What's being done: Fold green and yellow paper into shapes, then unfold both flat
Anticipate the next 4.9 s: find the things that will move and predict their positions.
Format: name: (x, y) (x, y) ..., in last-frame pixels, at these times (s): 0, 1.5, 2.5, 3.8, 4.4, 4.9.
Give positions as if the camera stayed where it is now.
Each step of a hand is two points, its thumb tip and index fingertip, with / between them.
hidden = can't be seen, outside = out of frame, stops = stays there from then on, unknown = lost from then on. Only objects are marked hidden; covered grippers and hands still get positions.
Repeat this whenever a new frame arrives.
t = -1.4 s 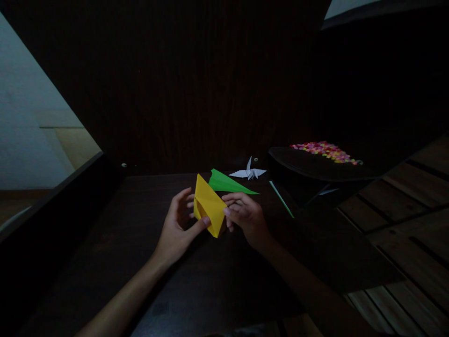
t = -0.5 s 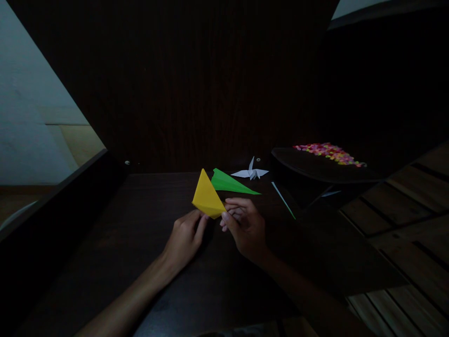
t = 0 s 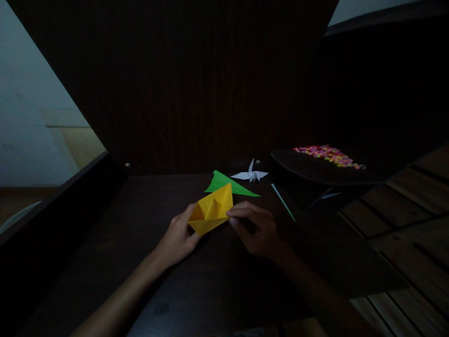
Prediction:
yellow origami boat: (212, 210) (238, 240) (274, 198) (266, 189) stops
left hand: (205, 225)/(208, 215) (227, 228)/(224, 237) (246, 207)/(244, 214) (225, 186)/(225, 180) (219, 189)/(219, 185) (218, 189)/(217, 185)
right hand: (234, 221)/(227, 218) (246, 223)/(247, 214) (285, 203)/(286, 200) (275, 192)/(275, 190) stops

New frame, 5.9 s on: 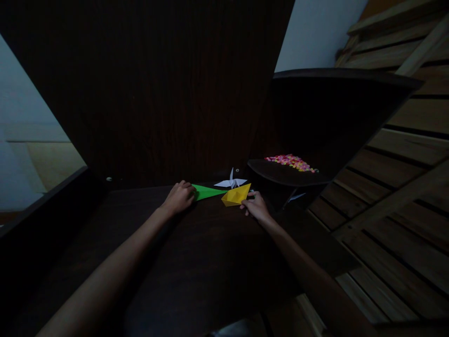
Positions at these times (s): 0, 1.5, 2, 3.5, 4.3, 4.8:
yellow origami boat: (236, 196) (223, 198) stops
green paper airplane: (203, 193) (194, 191) stops
left hand: (194, 194)/(196, 194) (184, 192)/(181, 192) (171, 188)/(173, 186) (179, 253)/(186, 225) stops
right hand: (243, 201)/(247, 195) (228, 205)/(234, 201) (228, 206)/(232, 208) (198, 246)/(192, 224) stops

